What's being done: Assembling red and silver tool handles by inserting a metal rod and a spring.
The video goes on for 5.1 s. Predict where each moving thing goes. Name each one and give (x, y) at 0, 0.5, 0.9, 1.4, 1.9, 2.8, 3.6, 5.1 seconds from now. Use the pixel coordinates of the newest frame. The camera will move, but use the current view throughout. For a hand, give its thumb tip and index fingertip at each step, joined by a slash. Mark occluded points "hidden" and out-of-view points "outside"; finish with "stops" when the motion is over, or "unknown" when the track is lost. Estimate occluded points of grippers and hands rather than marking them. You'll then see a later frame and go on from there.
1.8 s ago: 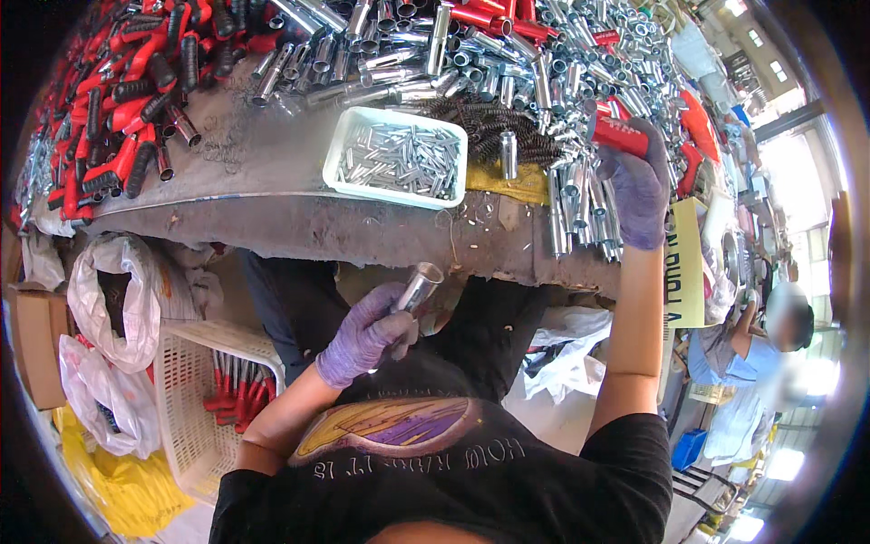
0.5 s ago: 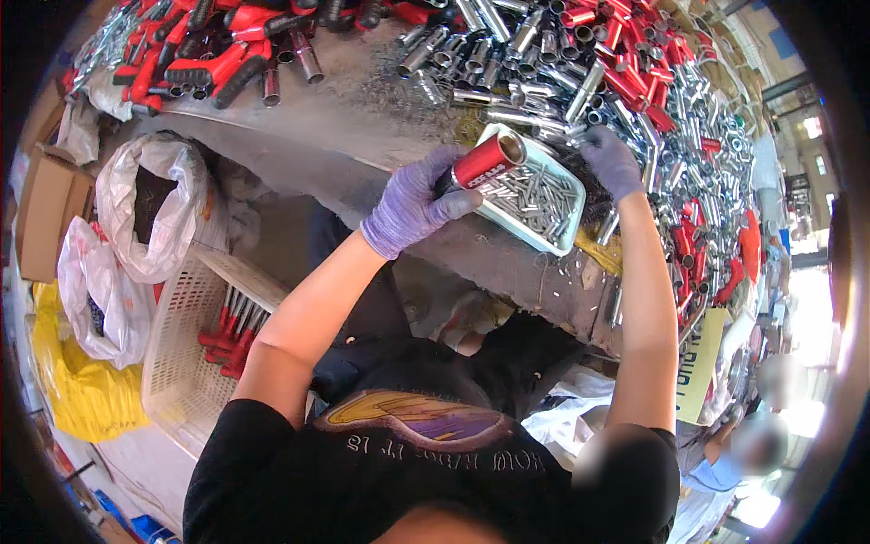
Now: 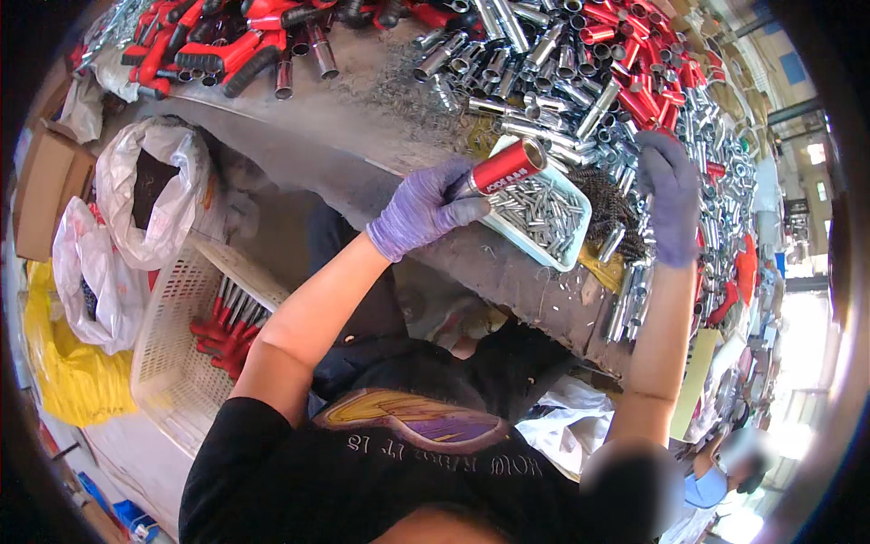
silver barrel tube: (462, 188) (463, 197) (446, 195) (466, 201) (481, 220) (482, 234) (475, 240) (513, 292)
red metal sleeve: (507, 166) (509, 178) (477, 163) (511, 188) (530, 221) (532, 244) (523, 250) (541, 315)
coil spring: hidden (534, 145) (517, 118) (564, 168) (579, 227) hidden hidden hidden
red pistol-grip handle: hidden hidden (396, 17) (601, 45) (686, 235) (607, 270) (604, 267) (581, 359)
left hand: (485, 208)/(477, 167) (491, 223)/(483, 180) (475, 207)/(463, 172) (486, 227)/(482, 192) (495, 253)/(496, 206) (490, 268)/(501, 220) (486, 271)/(496, 239) (517, 304)/(527, 282)
right hand: (642, 158)/(635, 139) (543, 117)/(520, 93) (387, 5)/(401, 15) (606, 74)/(594, 25) (676, 275)/(689, 206) (603, 287)/(600, 243) (588, 292)/(595, 244) (587, 381)/(576, 363)

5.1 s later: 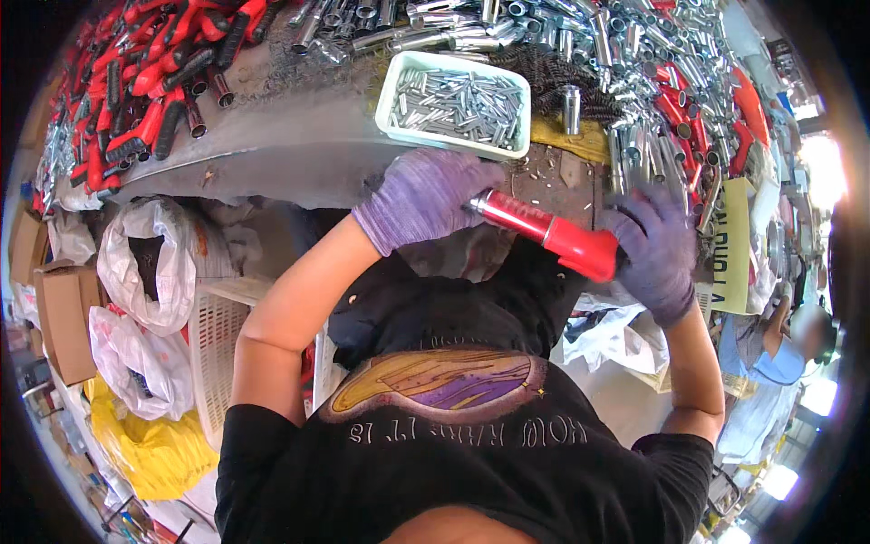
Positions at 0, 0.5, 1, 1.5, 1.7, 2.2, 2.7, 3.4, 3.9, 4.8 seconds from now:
silver barrel tube: (474, 203) (371, 102) (496, 157) (488, 167) (495, 166) (478, 180) (478, 177) (488, 181) (494, 191) (497, 203)
red metal sleeve: (517, 216) (474, 171) hidden hidden hidden hidden hidden hidden hidden hidden
red pistol-grip handle: (582, 250) (554, 240) (434, 256) (422, 254) (428, 254) (440, 247) (455, 242) (426, 254) hidden hidden
small silver nozzle insert: hidden hidden hidden (582, 127) (536, 133) (514, 143) (496, 143) (526, 151) hidden hidden
silver end cap sleeve: hidden hidden hidden hidden hidden hidden hidden (639, 120) (530, 164) (542, 188)
left hand: (485, 214)/(486, 186) (324, 118)/(329, 89) (500, 203)/(491, 166) (489, 196)/(495, 164) (497, 197)/(501, 170) (488, 202)/(486, 179) (488, 198)/(485, 174) (501, 207)/(498, 169) (509, 215)/(506, 165) (510, 226)/(514, 179)
right hand: (594, 274)/(578, 257) (538, 306)/(541, 229) (608, 125)/(626, 113) (606, 132)/(589, 116) (566, 125)/(542, 109) (517, 144)/(510, 112) (721, 92)/(720, 92) (629, 132)/(625, 90) (544, 181)/(531, 135) (550, 201)/(535, 161)

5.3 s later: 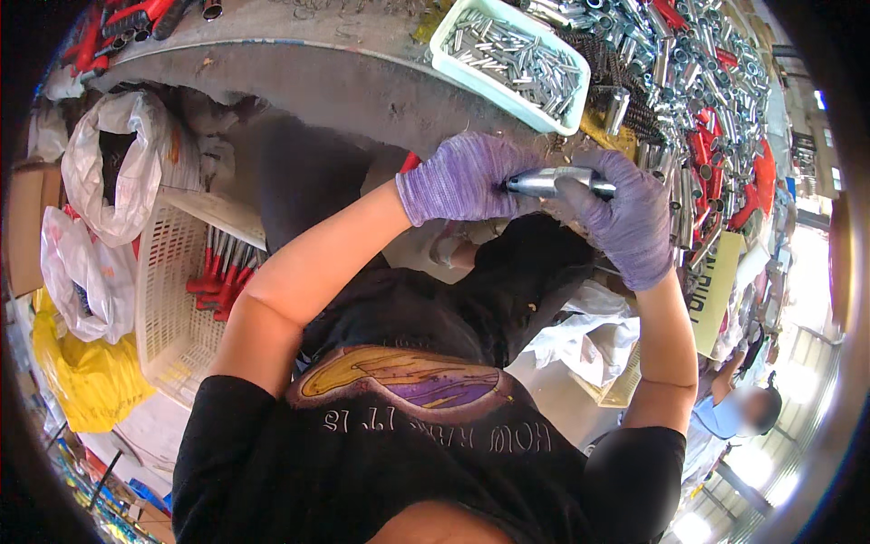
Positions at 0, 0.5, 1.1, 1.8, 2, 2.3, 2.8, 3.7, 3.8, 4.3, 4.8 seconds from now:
silver barrel tube: (527, 182) (425, 245) (414, 235) hidden hidden hidden hidden (287, 184) (239, 203) (241, 249) (264, 250)
red metal sleeve: hidden (454, 270) (429, 247) (423, 233) hidden hidden hidden (348, 222) (285, 235) hidden hidden
red pistol-grip handle: (409, 163) (486, 300) (452, 270) hidden hidden hidden hidden (401, 287) (328, 291) (224, 303) (243, 308)
silver end cap sleeve: (578, 182) (398, 226) hidden hidden hidden hidden hidden (225, 161) (200, 179) hidden hidden
left hand: (530, 209)/(534, 172) (437, 231)/(443, 232) (445, 246)/(447, 251) (499, 301)/(510, 279) (462, 273)/(465, 264) (447, 262)/(455, 253) (448, 258)/(451, 248) (253, 154)/(277, 153) (241, 191)/(257, 190) (256, 280)/(256, 268) (268, 273)/(264, 271)
right hand: (557, 186)/(579, 164) (462, 324)/(479, 277) (443, 282)/(447, 251) (473, 287)/(477, 266) (421, 248)/(431, 229) (417, 245)/(427, 228) (410, 251)/(418, 234) (394, 274)/(396, 225) (337, 305)/(336, 254) (421, 279)/(417, 263) (379, 282)/(379, 269)

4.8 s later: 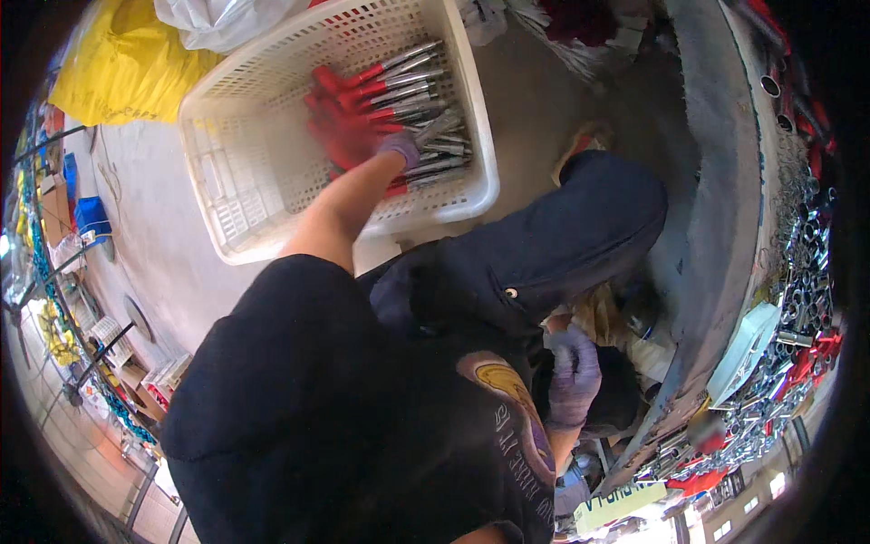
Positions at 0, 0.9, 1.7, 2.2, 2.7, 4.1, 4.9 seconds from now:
silver metal rod: hidden hidden (660, 430) (709, 453) (761, 345) (781, 300) (702, 398)
silver barrel tube: hidden hidden hidden hidden hidden (814, 334) (742, 403)
left hand: (410, 152)/(405, 144) (329, 79)/(323, 72) (641, 369)/(658, 359) (697, 440)/(713, 426) (749, 366)/(746, 350) (770, 310)/(771, 286) (723, 400)/(705, 389)
right hand: (560, 346)/(567, 334) (554, 321)/(569, 305) (691, 421)/(690, 421) (717, 464)/(724, 453) (788, 308)/(796, 299) (820, 354)/(823, 343) (777, 413)/(773, 393)

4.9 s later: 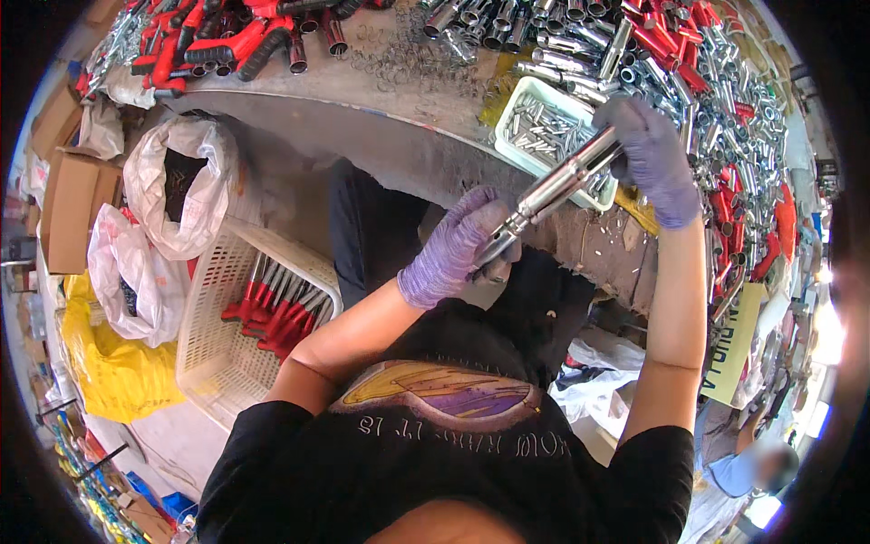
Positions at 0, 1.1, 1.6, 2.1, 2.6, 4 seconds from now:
silver metal rod: (500, 239) (476, 240) (476, 226) hidden hidden hidden
silver barrel tube: (568, 174) (503, 209) (500, 195) (528, 227) (593, 229) (624, 266)
left hand: (505, 214)/(516, 226) (494, 242)/(500, 234) (499, 226)/(503, 221) (520, 257)/(515, 210) (570, 265)/(585, 227) (613, 291)/(599, 259)
right hand: (607, 109)/(595, 113) (558, 147)/(541, 133) (527, 197)/(527, 182) (543, 236)/(546, 205) (591, 243)/(609, 218) (681, 256)/(704, 221)

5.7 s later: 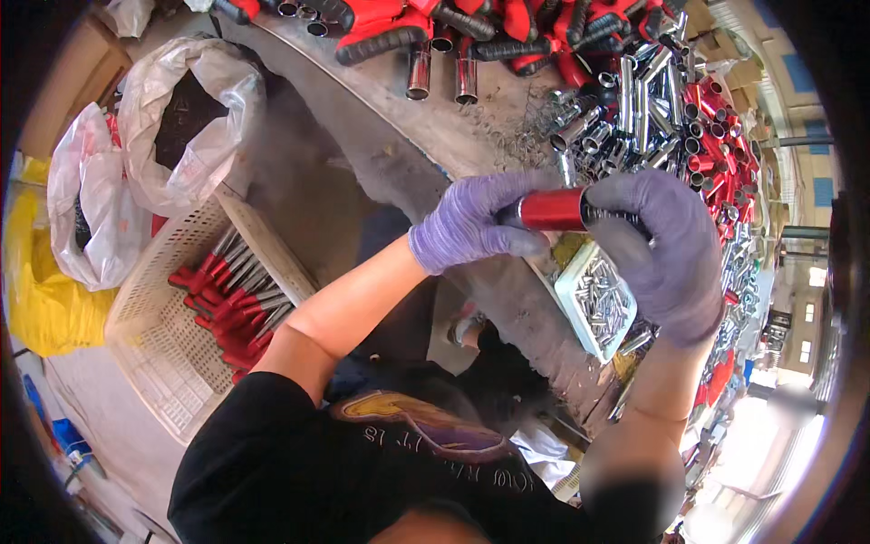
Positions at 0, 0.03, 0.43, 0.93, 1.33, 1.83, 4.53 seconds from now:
silver barrel tube: (511, 214) (514, 213) (513, 199) (517, 222) (582, 338) (583, 360) (563, 375)
red metal sleeve: (553, 209) (562, 209) (559, 180) (566, 219) (613, 356) (608, 376) (570, 388)
coil spring: (612, 216) (622, 209) (608, 155) (611, 217) hidden hidden hidden
red pistol-grip handle: hidden hidden (538, 37) (726, 242) (655, 385) (648, 402) (580, 414)
left hand: (546, 251)/(557, 185) (545, 250)/(556, 185) (549, 224)/(545, 165) (538, 259)/(544, 206) (571, 355)/(591, 313) (570, 374)/(596, 343) (540, 385)/(562, 367)
right hand: (610, 218)/(605, 180) (605, 218)/(597, 172) (543, 36)/(558, 37) (725, 258)/(736, 202) (659, 410)/(674, 392) (637, 417)/(657, 388) (584, 428)/(600, 415)

